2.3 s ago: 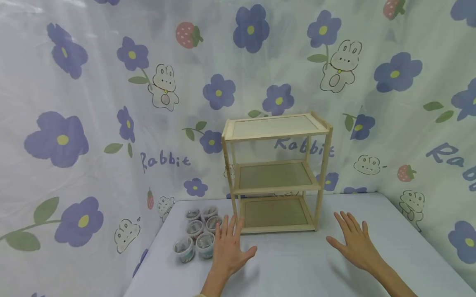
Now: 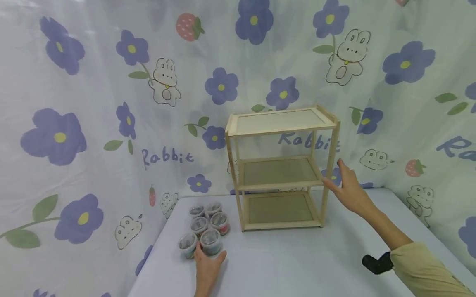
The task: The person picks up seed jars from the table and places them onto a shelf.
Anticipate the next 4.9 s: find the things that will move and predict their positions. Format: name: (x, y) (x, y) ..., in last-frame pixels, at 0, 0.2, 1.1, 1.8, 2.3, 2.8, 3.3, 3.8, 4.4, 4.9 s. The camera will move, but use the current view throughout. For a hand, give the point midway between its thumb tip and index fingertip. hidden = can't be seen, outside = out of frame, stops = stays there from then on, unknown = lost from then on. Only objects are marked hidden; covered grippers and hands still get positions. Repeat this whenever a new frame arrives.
seed jar with teal label: (211, 242) (211, 242) (214, 243) (218, 245) (214, 244) (216, 233) (205, 189) (220, 134) (263, 101) (292, 105)
left hand: (202, 249) (202, 249) (205, 247) (210, 249) (206, 247) (208, 235) (198, 190) (213, 135) (259, 99) (288, 104)
right hand: (327, 168) (329, 148) (324, 118) (318, 120) (319, 120) (318, 119) (317, 120) (316, 122) stops

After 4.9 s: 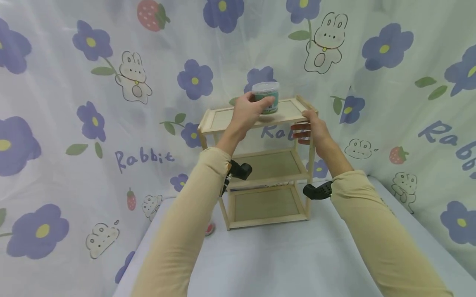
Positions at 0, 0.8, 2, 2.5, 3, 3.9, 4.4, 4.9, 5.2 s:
seed jar with teal label: (266, 97) (283, 101) (289, 100) stops
left hand: (262, 96) (279, 99) (272, 100) (266, 102) (246, 122) (159, 205) (157, 229) (154, 239) (157, 242)

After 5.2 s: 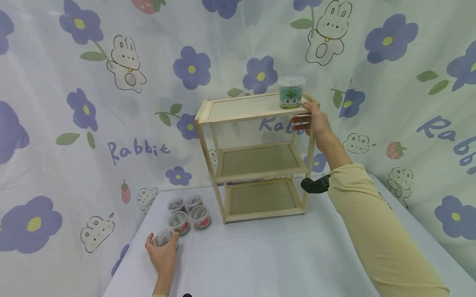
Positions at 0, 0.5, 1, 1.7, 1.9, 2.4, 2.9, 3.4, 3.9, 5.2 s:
seed jar with teal label: (166, 241) (165, 242) (161, 243) (154, 238) (154, 237) (154, 216) (157, 188) (163, 161) (175, 120) (219, 101)
left hand: (153, 235) (154, 238) (149, 237) (140, 230) (140, 229) (141, 205) (146, 177) (151, 146) (161, 104) (212, 82)

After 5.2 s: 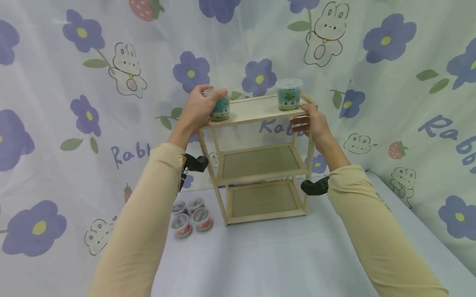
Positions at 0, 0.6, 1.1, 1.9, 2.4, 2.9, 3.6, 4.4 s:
left hand: (210, 86) (212, 87) (206, 84) (163, 112) (153, 165) (154, 189) (162, 212) (168, 219)

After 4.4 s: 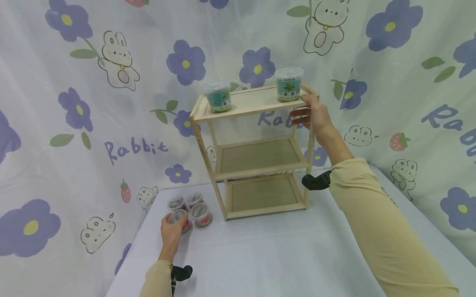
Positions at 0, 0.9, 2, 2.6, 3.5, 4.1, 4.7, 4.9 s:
seed jar with red label: (180, 221) (177, 219) (197, 209) (218, 195) (257, 159) (273, 147) (288, 146) (289, 145)
left hand: (166, 216) (165, 213) (190, 201) (213, 188) (252, 150) (269, 136) (281, 135) (281, 135)

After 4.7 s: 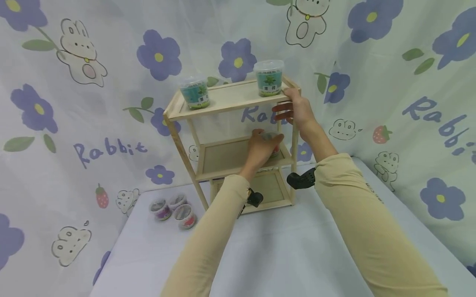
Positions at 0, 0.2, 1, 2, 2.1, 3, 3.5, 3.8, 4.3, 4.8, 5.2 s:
left hand: (264, 132) (265, 132) (255, 134) (217, 168) (212, 170) (173, 184) (167, 195) (165, 204) (172, 210) (175, 214) (175, 216)

